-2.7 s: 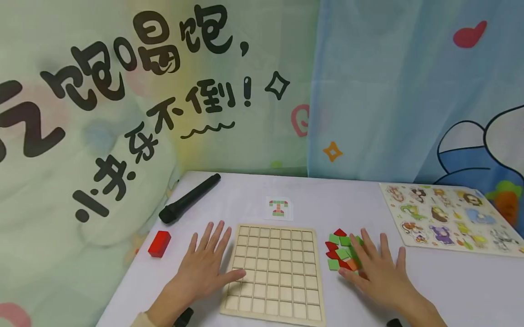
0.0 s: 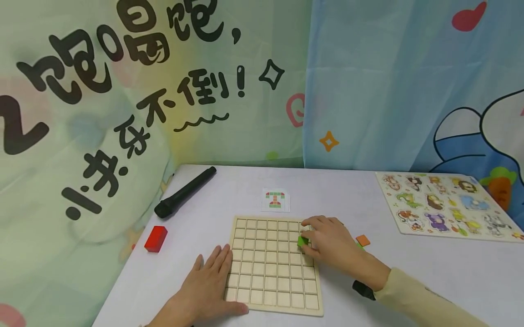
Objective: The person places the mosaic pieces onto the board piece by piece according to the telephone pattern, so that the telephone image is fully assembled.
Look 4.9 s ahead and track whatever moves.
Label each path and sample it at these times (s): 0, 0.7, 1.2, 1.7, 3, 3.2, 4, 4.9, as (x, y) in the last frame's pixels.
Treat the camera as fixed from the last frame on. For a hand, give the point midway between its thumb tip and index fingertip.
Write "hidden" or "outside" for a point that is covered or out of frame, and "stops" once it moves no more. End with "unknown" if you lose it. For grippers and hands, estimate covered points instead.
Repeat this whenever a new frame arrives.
red quarter-circle tile: hidden hidden hidden hidden (326, 234) (326, 234) (322, 228) (294, 233)
right hand: (308, 239) (301, 245) (302, 246) (306, 237) (333, 238) (331, 236) (326, 231) (300, 234)

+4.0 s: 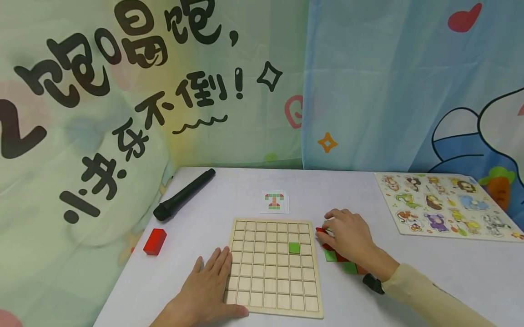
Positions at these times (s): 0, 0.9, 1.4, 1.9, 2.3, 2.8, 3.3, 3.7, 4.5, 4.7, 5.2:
red quarter-circle tile: (321, 230) (293, 235) stops
green square tile: (341, 232) (341, 232) (341, 232) (341, 232) (341, 232) (341, 232) (341, 232) (341, 232) (339, 231) (336, 230) (307, 230)
right hand: (325, 233) (299, 236) (298, 236) (300, 232) (317, 225) (343, 216) (345, 229) (345, 231) (343, 231) (340, 231) (312, 230)

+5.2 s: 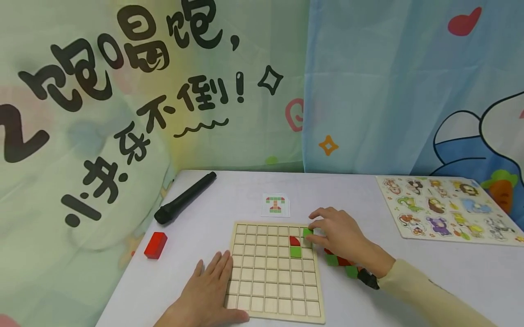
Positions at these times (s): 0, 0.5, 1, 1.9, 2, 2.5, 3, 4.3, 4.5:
green square tile: (308, 233) (284, 239) stops
green square tile: (331, 230) (331, 230) (331, 230) (330, 229) (330, 229) (329, 229) (329, 229) (275, 237) (273, 239)
right hand: (314, 234) (291, 239) (290, 240) (313, 226) (320, 224) (334, 229) (334, 229) (280, 237) (279, 238)

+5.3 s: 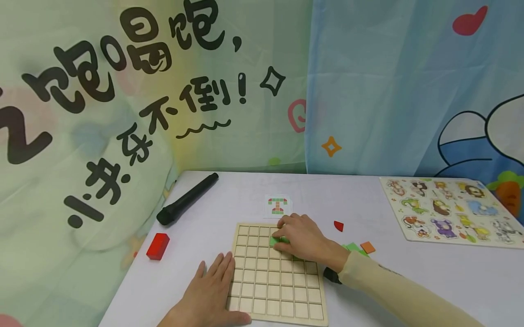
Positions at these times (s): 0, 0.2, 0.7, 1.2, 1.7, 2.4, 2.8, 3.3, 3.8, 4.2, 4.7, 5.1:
green square tile: hidden hidden hidden (351, 247) (351, 247) (351, 246) (349, 237) (306, 234) (264, 237) stops
right hand: (281, 240) (285, 236) (323, 228) (348, 246) (355, 248) (356, 248) (352, 238) (311, 234) (271, 237) stops

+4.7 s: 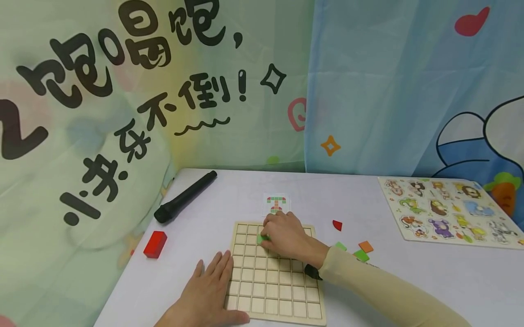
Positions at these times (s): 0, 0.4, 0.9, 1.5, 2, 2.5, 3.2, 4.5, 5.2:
red quarter-circle tile: (337, 225) (337, 225) (337, 225) (337, 225) (337, 224) (337, 224) (332, 223) (257, 237) (258, 240)
right hand: (267, 239) (269, 238) (301, 225) (338, 236) (341, 229) (342, 227) (336, 225) (265, 240) (261, 237)

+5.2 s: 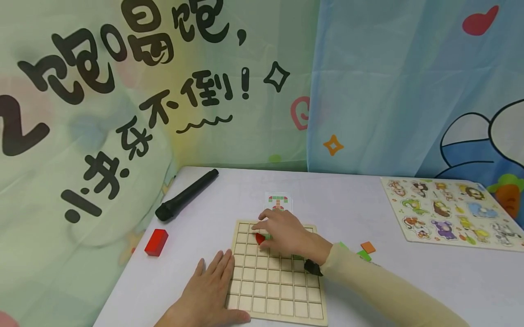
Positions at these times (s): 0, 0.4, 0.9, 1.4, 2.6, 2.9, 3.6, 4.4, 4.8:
right hand: (263, 236) (264, 239) (266, 239) (260, 239) (261, 237) (264, 234) (312, 225) (349, 250) (347, 248)

